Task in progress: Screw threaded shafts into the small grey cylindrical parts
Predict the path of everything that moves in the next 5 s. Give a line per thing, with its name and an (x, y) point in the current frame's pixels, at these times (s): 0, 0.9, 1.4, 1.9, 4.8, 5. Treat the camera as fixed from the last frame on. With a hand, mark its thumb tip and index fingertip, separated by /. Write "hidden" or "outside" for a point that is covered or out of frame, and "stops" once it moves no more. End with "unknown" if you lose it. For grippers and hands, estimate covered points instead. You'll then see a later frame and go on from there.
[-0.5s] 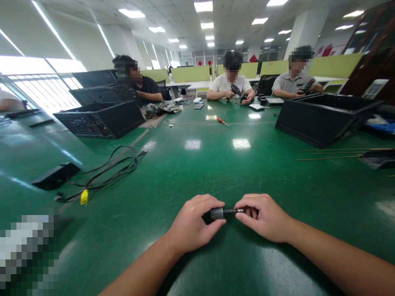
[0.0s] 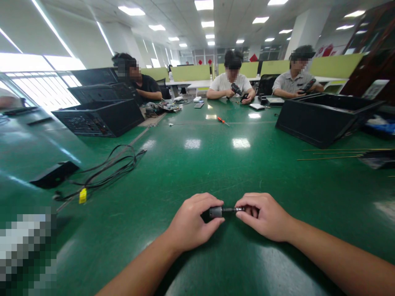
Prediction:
grey cylindrical part with black stem: (216, 212) (214, 212) (213, 210) (212, 209) (77, 259) (77, 259)
dark spiral-threaded metal shaft: (241, 210) (242, 209) (242, 208) (243, 208) hidden (242, 227)
left hand: (221, 220)/(226, 207) (219, 218)/(224, 206) (218, 218)/(223, 206) (217, 216)/(222, 205) (257, 230)/(259, 219) (241, 224)/(244, 222)
right hand: (239, 214)/(236, 215) (239, 214)/(235, 214) (239, 214)/(236, 213) (239, 213)/(236, 213) (245, 230)/(244, 232) (244, 231)/(240, 231)

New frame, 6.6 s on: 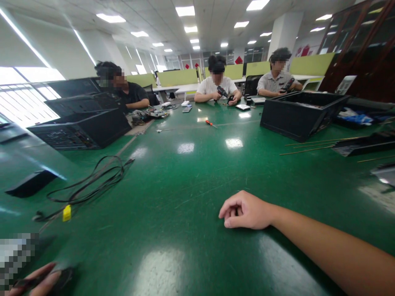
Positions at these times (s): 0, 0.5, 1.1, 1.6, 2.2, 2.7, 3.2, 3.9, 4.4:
grey cylindrical part with black stem: (150, 239) (193, 220) (210, 215) stops
right hand: (224, 229)/(220, 223) (224, 231)/(214, 207) (222, 225)/(217, 217) stops

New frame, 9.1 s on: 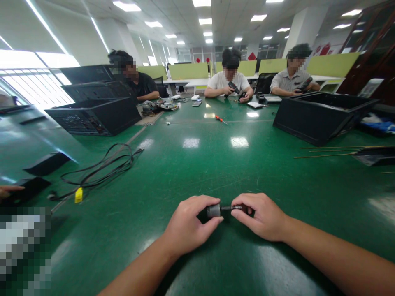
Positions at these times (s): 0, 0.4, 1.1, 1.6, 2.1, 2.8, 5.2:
grey cylindrical part with black stem: (213, 211) (212, 210) (210, 209) (208, 208) (207, 208) (205, 207) (77, 254)
left hand: (218, 219)/(220, 204) (217, 218)/(219, 203) (215, 217)/(217, 202) (214, 216)/(216, 202) (213, 215)/(215, 202) (211, 214)/(213, 200) unknown
right hand: (233, 213)/(232, 213) (234, 211)/(233, 212) (235, 211)/(233, 211) (235, 211)/(234, 209) (236, 210)/(235, 209) (237, 210)/(236, 209) (239, 243)/(221, 215)

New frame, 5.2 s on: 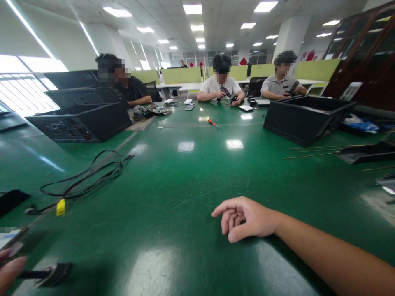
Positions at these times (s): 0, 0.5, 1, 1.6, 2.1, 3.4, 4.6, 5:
grey cylindrical part with black stem: (53, 274) (109, 251) (143, 237) (205, 224) stops
right hand: (229, 249)/(212, 221) (228, 250)/(212, 221) (224, 252)/(211, 224) (220, 235)/(216, 225) (221, 232)/(220, 228) stops

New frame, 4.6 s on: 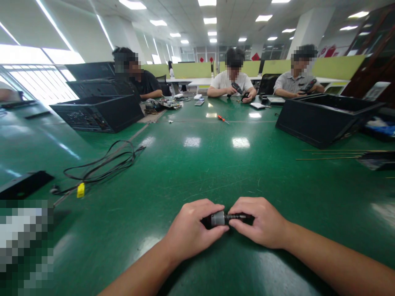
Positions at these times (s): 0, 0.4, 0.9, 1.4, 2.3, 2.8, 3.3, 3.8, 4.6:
grey cylindrical part with black stem: (217, 219) (217, 218) (216, 218) (217, 218) (215, 217) (215, 217) (213, 215) (213, 214) (211, 212)
dark spiral-threaded metal shaft: (239, 216) (239, 217) (239, 216) (240, 216) (240, 215) (240, 214) (239, 212) (239, 211) (239, 208)
left hand: (225, 227)/(227, 212) (225, 227)/(227, 212) (224, 227)/(226, 212) (224, 227)/(226, 212) (224, 225)/(226, 211) (223, 225)/(224, 210) (222, 223)/(223, 209) (221, 223)/(222, 209) (220, 219)/(220, 205)
right hand: (232, 224)/(228, 221) (233, 224)/(229, 221) (233, 224)/(229, 220) (233, 223)/(230, 220) (234, 223)/(232, 220) (234, 221)/(232, 219) (234, 220)/(231, 217) (234, 218)/(232, 215) (235, 214)/(232, 212)

